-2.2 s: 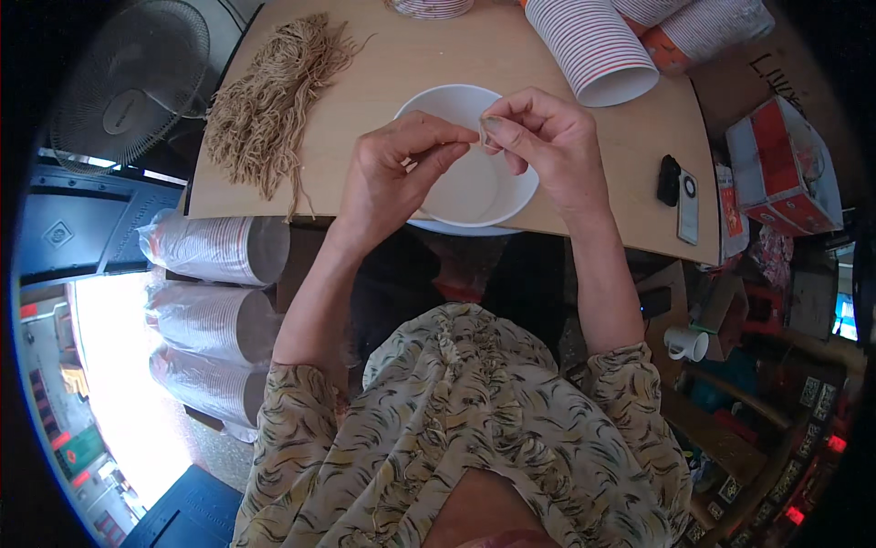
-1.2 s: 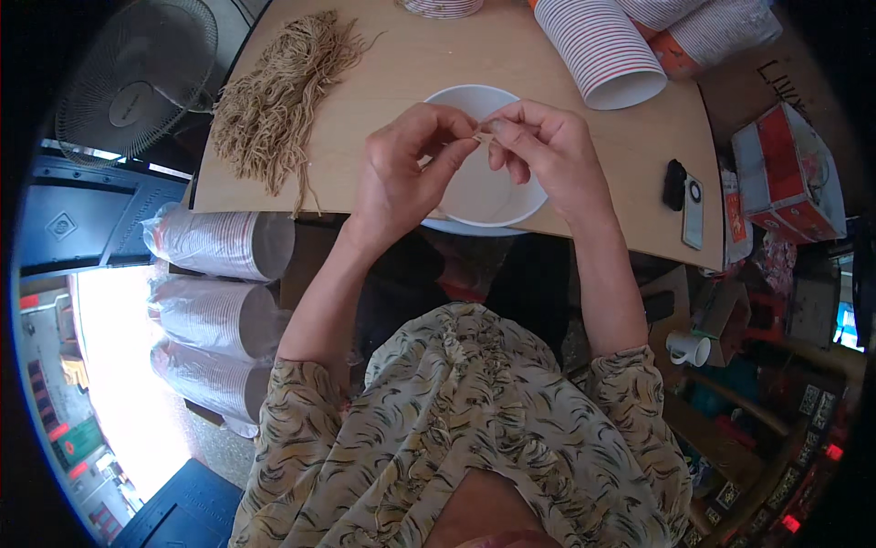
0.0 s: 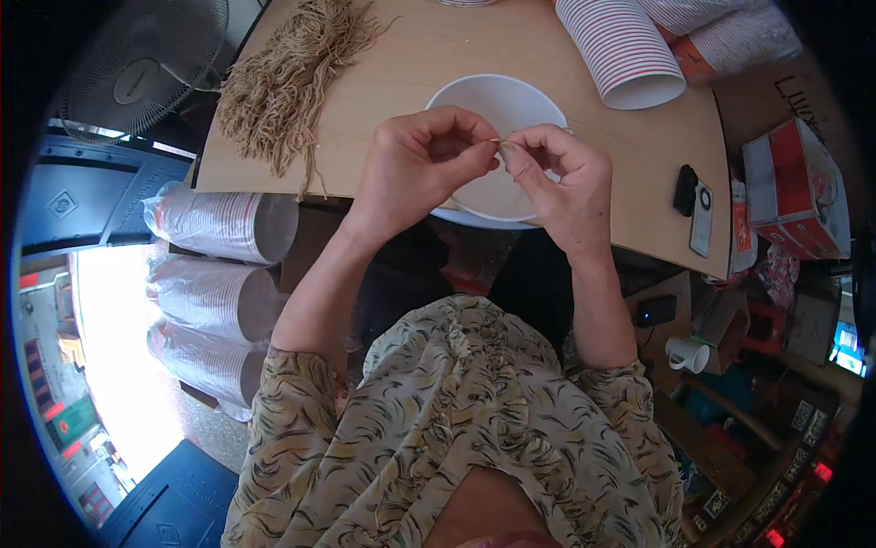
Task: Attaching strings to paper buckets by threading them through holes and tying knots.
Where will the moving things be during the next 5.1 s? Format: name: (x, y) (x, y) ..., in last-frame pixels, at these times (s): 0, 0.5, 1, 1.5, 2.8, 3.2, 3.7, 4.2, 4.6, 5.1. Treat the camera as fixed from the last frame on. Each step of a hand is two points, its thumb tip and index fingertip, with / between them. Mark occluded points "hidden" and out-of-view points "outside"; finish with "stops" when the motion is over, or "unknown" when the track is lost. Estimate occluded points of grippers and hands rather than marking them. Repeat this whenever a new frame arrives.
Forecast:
orange Halloween paper bucket: (495, 148) (497, 148) (493, 155) (496, 167) (496, 173) (503, 175) (512, 154) (499, 125) (544, 122) outside
tan twine string: (500, 142) (502, 142) (506, 146) (502, 149) (527, 133) (540, 138) (568, 116) (390, 156) (427, 111) (406, 40)
left hand: (489, 149)/(492, 142) (490, 150)/(493, 141) (494, 148)/(497, 143) (491, 148)/(491, 142) (504, 148)/(502, 136) (426, 170)/(427, 157) (458, 128)/(445, 89) (404, 74)/(399, 64) (442, 38)/(440, 24) outside
right hand: (508, 148)/(507, 151) (517, 152)/(508, 149) (515, 137)/(505, 127) (515, 145)/(505, 140) (535, 134)/(528, 130) (615, 132)/(601, 129) (596, 102)/(571, 95) (631, 105)/(575, 89) (643, 122)/(578, 84) outside

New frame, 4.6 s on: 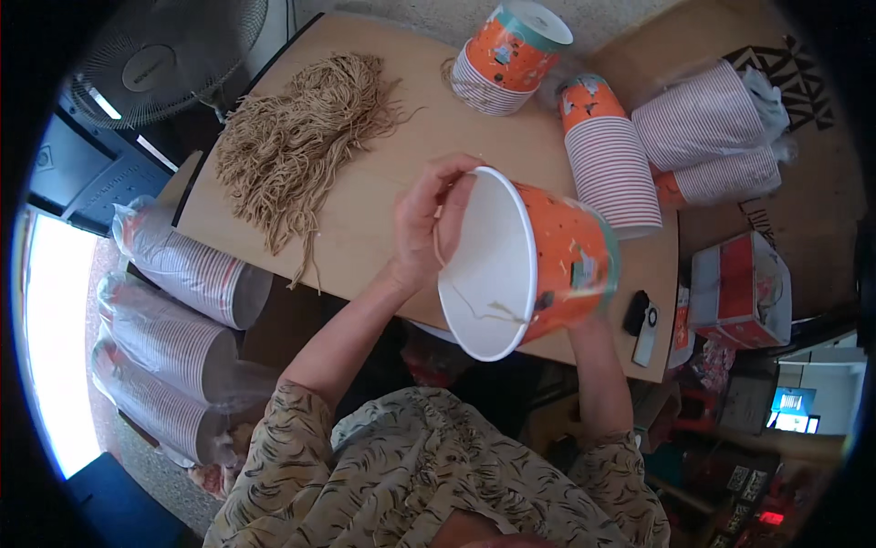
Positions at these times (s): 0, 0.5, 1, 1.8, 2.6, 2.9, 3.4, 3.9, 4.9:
orange Halloween paper bucket: (527, 260) (563, 127) (537, 16) (509, 55) (509, 55) (509, 55) hidden hidden hidden
tan twine string: (441, 253) (441, 179) hidden hidden hidden hidden hidden hidden hidden
orange Halloween paper bucket: hidden hidden hidden (629, 220) (649, 261) (630, 306) (545, 296) (526, 281) (518, 269)
left hand: (469, 180)/(472, 166) (452, 54)/(454, 35) (446, 34)/(452, 31) (527, 125)/(541, 112) (619, 209)/(629, 189) (580, 222)/(579, 219) (474, 241)/(479, 220) (461, 227)/(469, 210) (462, 227)/(470, 209)
right hand: (609, 262)/(560, 221) (663, 147)/(635, 113) outside (535, 189)/(538, 193) (629, 258)/(622, 264) (567, 327)/(577, 315) (530, 310)/(592, 259) (559, 260)/(568, 226) (562, 239)/(538, 240)

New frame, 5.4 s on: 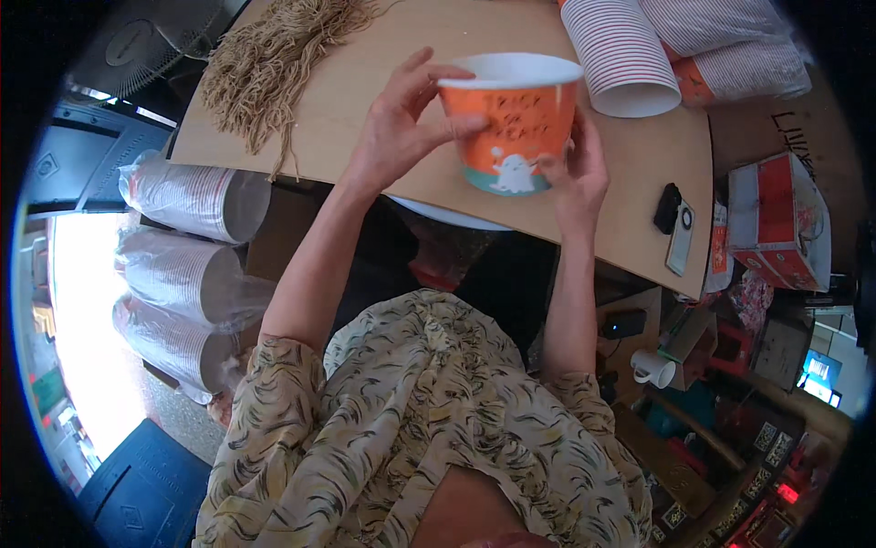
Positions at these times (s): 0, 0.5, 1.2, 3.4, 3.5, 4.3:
orange Halloween paper bucket: (511, 123) (524, 137) (525, 141) (537, 175) (537, 176) (520, 168)
left hand: (475, 126)/(467, 71) (491, 199)/(465, 113) (485, 184)/(480, 157) (492, 207)/(480, 123) (491, 206)/(478, 123) (431, 102)/(463, 108)
right hand: (544, 140)/(566, 108) (508, 203)/(592, 131) (513, 209)/(595, 126) (628, 164)/(583, 141) (629, 164)/(584, 139) (594, 164)/(567, 134)

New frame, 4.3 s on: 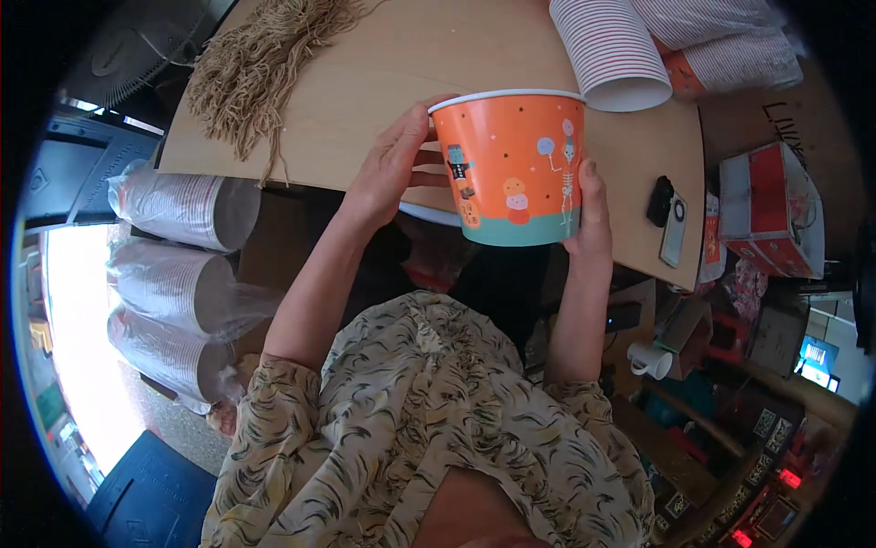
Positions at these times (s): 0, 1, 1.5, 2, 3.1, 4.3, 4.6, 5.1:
orange Halloween paper bucket: (512, 167) (524, 182) (514, 158) (522, 156) (516, 159) (535, 179) (528, 186) (512, 198)
left hand: (418, 103)/(451, 107) (464, 143)/(478, 130) (471, 135)/(484, 107) (446, 139)/(459, 128) (458, 138)/(481, 124) (460, 144)/(471, 107) (463, 146)/(480, 110) (473, 133)/(479, 120)
right hand: (585, 159)/(557, 129) (602, 173)/(557, 147) (570, 190)/(559, 154) (603, 178)/(557, 150) (579, 197)/(573, 161) (621, 248)/(598, 186) (628, 275)/(605, 206) (613, 287)/(596, 218)

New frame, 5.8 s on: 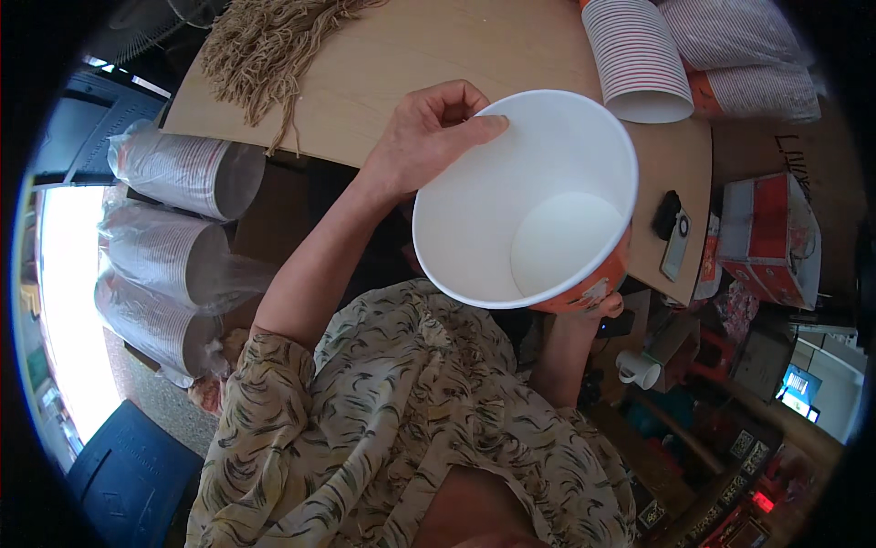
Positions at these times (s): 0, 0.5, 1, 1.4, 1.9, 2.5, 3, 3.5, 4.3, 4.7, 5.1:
orange Halloween paper bucket: (527, 201) (496, 116) (521, 103) stops
tan twine string: hidden hidden hidden hidden (407, 189) (494, 283) (546, 272) (609, 256) (524, 246) (521, 242) (581, 228)
left hand: (497, 128)/(500, 122) (447, 70)/(476, 40) (393, 62)/(378, 48) (304, 88)/(297, 88) (406, 206)/(401, 202) (457, 299)/(453, 295) (475, 294)/(469, 290) (488, 273)/(495, 251) (506, 240)/(512, 234) (486, 211)/(502, 197) (483, 129)/(498, 113)
right hand: (618, 292)/(602, 215) (533, 197)/(554, 147) (522, 193)/(540, 167) (524, 207)/(525, 194) (456, 237)/(432, 236) (556, 229)/(536, 228) (661, 214)/(638, 204) (633, 225)/(603, 224) (524, 264)/(516, 263) (534, 253)/(530, 254) (585, 231)/(584, 229)

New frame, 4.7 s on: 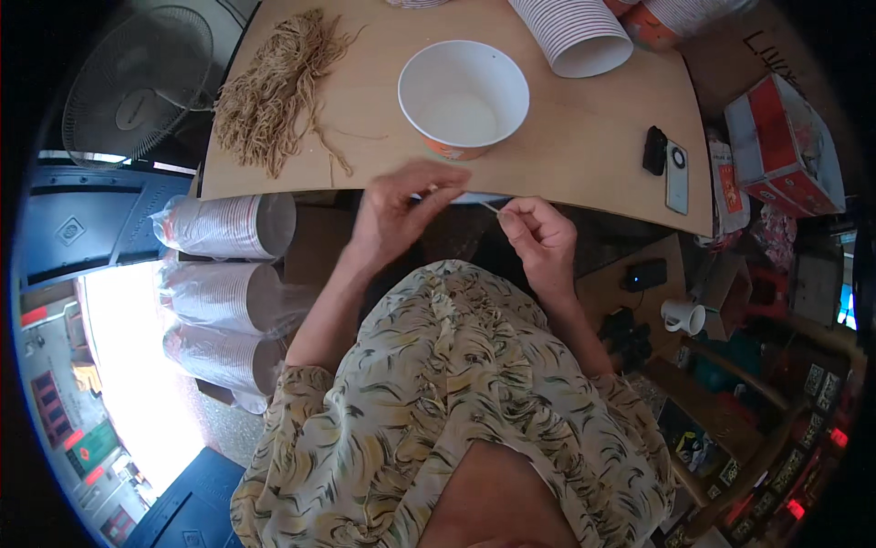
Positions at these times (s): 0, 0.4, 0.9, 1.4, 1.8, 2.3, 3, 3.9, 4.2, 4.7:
orange Halloween paper bucket: (463, 99) (458, 104) (459, 110) (449, 108) (447, 105) (453, 111) (437, 104) (427, 101) stops
tan twine string: (493, 208) (534, 181) (479, 132) (472, 128) (476, 145) (504, 160) (508, 135) (535, 128) (539, 128) (542, 132)
left hand: (452, 191)/(461, 177) (432, 132)/(439, 116) (431, 123)/(433, 112) (441, 129)/(443, 114) (461, 153)/(464, 145) (481, 162)/(487, 149) (473, 149)/(467, 143) (523, 115)/(520, 136) (529, 122)/(523, 136) (519, 133)/(531, 133)
right hand: (505, 214)/(504, 216) (537, 182)/(538, 181) (475, 140)/(486, 133) (471, 136)/(481, 135) (481, 149)/(486, 147) (509, 157)/(515, 145) (538, 128)/(535, 127) (563, 116)/(543, 115) (546, 124)/(541, 124) (560, 129)/(557, 125)

